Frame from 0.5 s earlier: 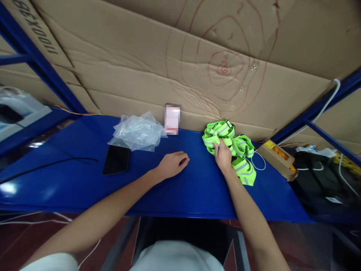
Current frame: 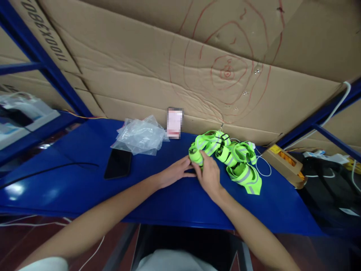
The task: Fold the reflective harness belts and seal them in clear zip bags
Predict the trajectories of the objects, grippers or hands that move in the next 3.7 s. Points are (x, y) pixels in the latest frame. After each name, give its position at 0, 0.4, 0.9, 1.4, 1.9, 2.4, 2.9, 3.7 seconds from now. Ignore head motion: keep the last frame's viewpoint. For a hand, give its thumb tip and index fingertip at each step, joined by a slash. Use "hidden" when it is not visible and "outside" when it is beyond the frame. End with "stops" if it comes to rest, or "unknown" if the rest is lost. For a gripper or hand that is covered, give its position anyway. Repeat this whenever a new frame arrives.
neon green reflective harness belt: (203, 148) (194, 150) (189, 154) (202, 158) (191, 161) (193, 160) (192, 164) (196, 163)
left hand: (190, 159)/(199, 155) (193, 159)/(193, 154) (185, 147)/(192, 150) (191, 163)/(181, 139) (188, 159)/(183, 144) (189, 163)/(188, 142) (191, 171)/(195, 161) (190, 148)/(193, 143)
right hand: (195, 163)/(199, 151) (197, 165)/(193, 154) (184, 177)/(192, 154) (216, 149)/(211, 149) (197, 167)/(197, 158) (204, 166)/(197, 162) (196, 172)/(189, 173) (211, 157)/(214, 144)

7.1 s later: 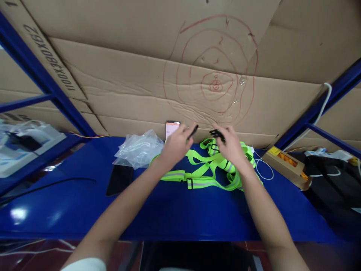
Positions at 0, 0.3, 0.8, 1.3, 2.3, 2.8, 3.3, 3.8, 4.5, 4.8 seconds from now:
neon green reflective harness belt: (197, 170) (195, 172) (195, 172) (197, 173) (201, 162) (202, 159) (205, 160) (199, 165) (202, 166) (202, 169)
left hand: (190, 137)/(196, 125) (196, 147)/(201, 135) (194, 148)/(199, 136) (194, 146)/(198, 136) (205, 147)/(203, 125) (208, 142)/(208, 133) (205, 140)/(210, 135) (210, 149)/(211, 140) (215, 168)/(219, 159) (214, 167)/(214, 162)
right hand: (219, 138)/(213, 124) (213, 143)/(206, 128) (211, 144)/(206, 132) (199, 148)/(206, 129) (212, 136)/(208, 138) (214, 129)/(207, 132) (211, 135)/(206, 136) (206, 141)/(212, 119) (211, 135)/(212, 137) (210, 140)/(205, 141)

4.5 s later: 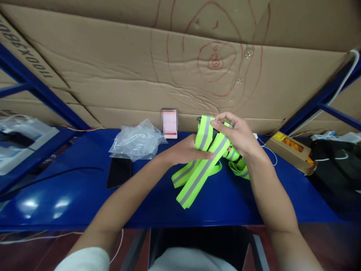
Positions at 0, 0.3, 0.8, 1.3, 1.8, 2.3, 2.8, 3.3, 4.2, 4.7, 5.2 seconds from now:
neon green reflective harness belt: (202, 157) (202, 160) (205, 159) (201, 155) (202, 158) (200, 159) (204, 158) (210, 151) (208, 152) (207, 205) (189, 203)
left hand: (216, 158)/(220, 148) (215, 157)/(214, 152) (216, 151)/(217, 146) (215, 160)/(221, 158) (214, 165)/(221, 162) (216, 162)/(217, 155) (212, 156)/(221, 151) (215, 169)/(221, 163) (215, 158)/(221, 155) (217, 210)/(233, 200) (207, 191)/(213, 186)
right hand: (211, 122)/(212, 124) (209, 128)/(204, 129) (200, 132)/(202, 122) (209, 124)/(211, 139) (208, 122)/(205, 126) (198, 155)/(198, 121) (200, 142)/(197, 123) (215, 129)/(211, 135) (214, 127)/(208, 127) (202, 167)/(197, 172) (201, 160)/(201, 165)

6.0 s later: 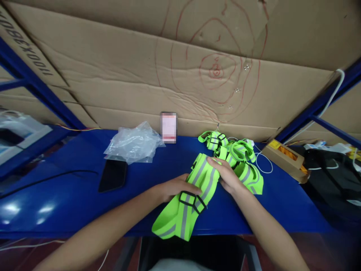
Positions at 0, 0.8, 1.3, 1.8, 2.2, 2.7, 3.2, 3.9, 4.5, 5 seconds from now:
neon green reflective harness belt: (191, 197) (204, 177) (194, 180) (194, 198) (188, 198) (186, 203) (193, 200) (200, 180) (200, 173) (197, 180)
left hand: (202, 196)/(207, 190) (196, 199)/(204, 187) (201, 183)/(198, 147) (206, 194)/(206, 193) (201, 197)/(205, 188) (200, 197)/(196, 195) (205, 200)/(208, 184) (203, 188)/(205, 177) (197, 167)/(193, 160) (203, 187)/(201, 163)
right hand: (208, 159)/(204, 162) (224, 147)/(219, 148) (201, 177)/(200, 163) (203, 169)/(204, 159) (202, 163)/(198, 166) (190, 190)/(191, 164) (196, 177)/(197, 160) (207, 162)/(206, 159) (208, 165)/(207, 152) (204, 165)/(203, 156)

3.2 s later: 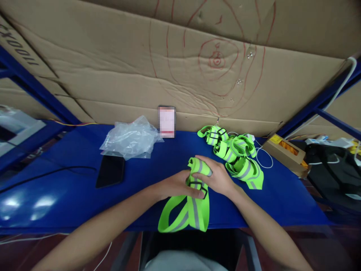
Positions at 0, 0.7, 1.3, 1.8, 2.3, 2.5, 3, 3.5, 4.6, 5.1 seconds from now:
neon green reflective harness belt: (192, 196) (199, 175) (199, 169) (196, 176) (197, 182) (200, 178) (203, 172) (200, 183) (194, 176) (203, 158)
left hand: (204, 196)/(208, 180) (202, 184)/(204, 173) (196, 163)/(192, 155) (202, 182)/(200, 158) (203, 195)/(205, 185) (203, 191)/(205, 186) (205, 187)/(203, 169) (199, 190)/(206, 177) (202, 197)/(201, 174) (123, 133)/(102, 123)
right hand: (195, 173)/(196, 155) (206, 157)/(205, 154) (207, 160)/(207, 147) (204, 160)/(203, 151) (204, 160)/(197, 160) (205, 159)/(199, 159) (205, 156)/(199, 160) (197, 167)/(193, 169) (188, 187)/(187, 174) (200, 161)/(202, 156)

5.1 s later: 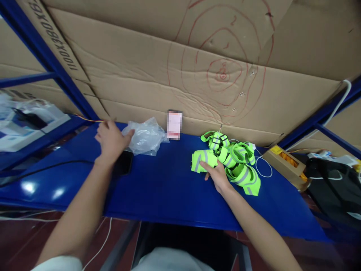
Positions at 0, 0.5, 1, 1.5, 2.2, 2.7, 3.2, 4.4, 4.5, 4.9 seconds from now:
neon green reflective harness belt: (204, 160) (202, 160) (216, 151) (206, 160) (215, 155) (193, 192) (188, 194) (206, 161) (206, 161) (203, 164)
clear zip bag: hidden (141, 137) (181, 154) (177, 158) (182, 162) (185, 163) (185, 165) (178, 165) stops
left hand: (135, 132)/(119, 122) (124, 130)/(122, 129) (203, 183)/(215, 176) (201, 169)/(199, 156) (182, 177)/(185, 154) (181, 159)/(185, 149) (176, 171)/(179, 154) (201, 174)/(198, 147) (201, 175)/(198, 147) (200, 179)/(200, 150)
right hand: (201, 163)/(203, 159) (201, 163)/(202, 160) (216, 153)/(218, 152) (205, 169)/(203, 157) (219, 153)/(216, 150) (195, 201)/(189, 190) (190, 201)/(184, 191) (204, 162)/(206, 156) (204, 164)/(208, 156) (200, 168)/(204, 161)

